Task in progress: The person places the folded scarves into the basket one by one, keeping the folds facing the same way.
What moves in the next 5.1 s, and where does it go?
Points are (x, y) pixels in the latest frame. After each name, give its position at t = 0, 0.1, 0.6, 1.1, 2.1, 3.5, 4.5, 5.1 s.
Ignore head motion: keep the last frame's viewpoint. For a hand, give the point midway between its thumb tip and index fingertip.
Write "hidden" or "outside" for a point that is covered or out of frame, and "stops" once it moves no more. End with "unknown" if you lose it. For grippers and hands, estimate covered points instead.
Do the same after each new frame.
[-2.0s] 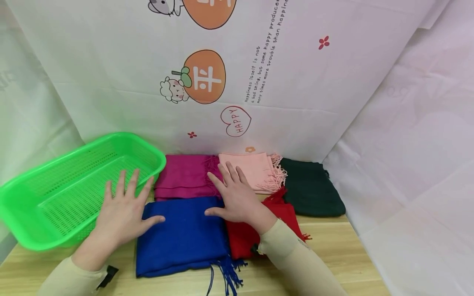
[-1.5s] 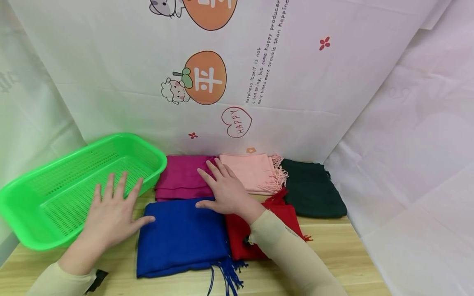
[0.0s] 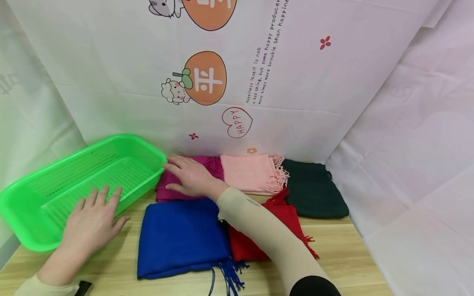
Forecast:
green plastic basket: (83, 190) (83, 190) (83, 190) (84, 190) (84, 190) (89, 190) (95, 184) (98, 181)
left hand: (129, 204) (129, 204) (128, 205) (125, 205) (114, 213) (116, 217) (106, 214) (97, 214)
right hand: (169, 176) (168, 176) (162, 177) (161, 175) (159, 175) (161, 183) (158, 190) (153, 199)

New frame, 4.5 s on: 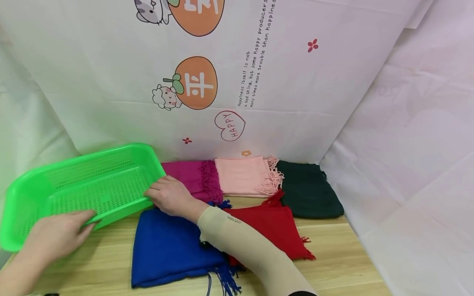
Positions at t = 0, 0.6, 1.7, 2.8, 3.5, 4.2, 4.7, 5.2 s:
green plastic basket: (87, 192) (90, 188) (93, 184) (91, 186) (88, 190) (86, 193) stops
left hand: (98, 222) (89, 222) (80, 214) (72, 216) (63, 224) (61, 228) (67, 223) (95, 223)
right hand: (152, 196) (146, 204) (136, 208) (128, 215) (123, 222) (120, 227) (119, 230) (124, 225)

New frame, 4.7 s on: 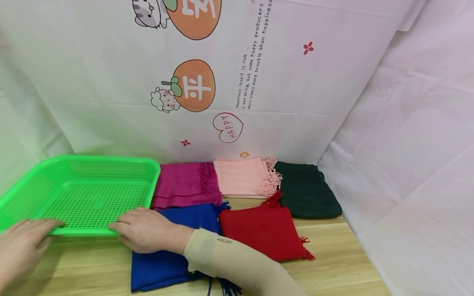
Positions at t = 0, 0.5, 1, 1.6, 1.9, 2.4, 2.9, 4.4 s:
left hand: (66, 226) (94, 226) (117, 226) (135, 228) (141, 229) (151, 232) (153, 233) (165, 248)
right hand: (118, 233) (123, 227) (140, 218) (163, 211) (171, 210) (183, 210) (189, 209) (195, 218)

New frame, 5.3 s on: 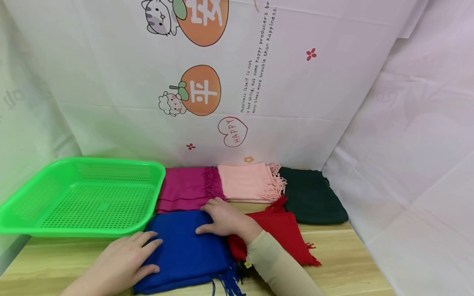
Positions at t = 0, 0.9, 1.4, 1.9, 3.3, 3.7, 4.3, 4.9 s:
left hand: (167, 256) (157, 252) (154, 258) (157, 257) (158, 261) (161, 253) (162, 248) (161, 242)

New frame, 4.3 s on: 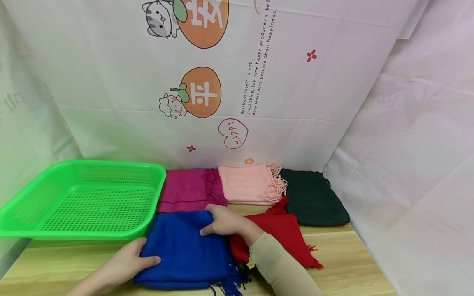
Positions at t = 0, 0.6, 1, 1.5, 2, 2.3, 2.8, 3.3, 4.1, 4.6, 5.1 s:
folded blue scarf: (184, 248) (187, 245) (190, 242) (191, 238) (191, 235) (192, 233) (190, 230) (187, 225) (172, 215) (161, 209) (153, 205)
left hand: (163, 250) (162, 244) (167, 245) (169, 240) (169, 237) (168, 235) (166, 231) (163, 227) (147, 216) (133, 210) (121, 205)
right hand: (206, 220) (208, 217) (208, 217) (211, 213) (212, 212) (213, 208) (212, 206) (211, 203) (198, 191) (187, 184) (179, 180)

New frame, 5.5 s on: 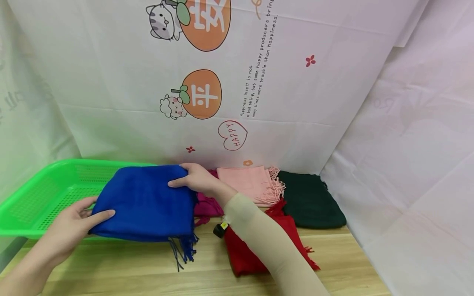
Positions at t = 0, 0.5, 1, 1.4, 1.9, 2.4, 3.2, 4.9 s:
folded blue scarf: (146, 202) (138, 200) (131, 199) (124, 198) (115, 196) (105, 196) (96, 197) (97, 203)
left hand: (115, 204) (107, 201) (100, 199) (91, 197) (78, 194) (66, 193) (59, 194) unknown
right hand: (173, 178) (167, 175) (160, 175) (157, 172) (148, 171) (140, 170) (132, 172) (125, 182)

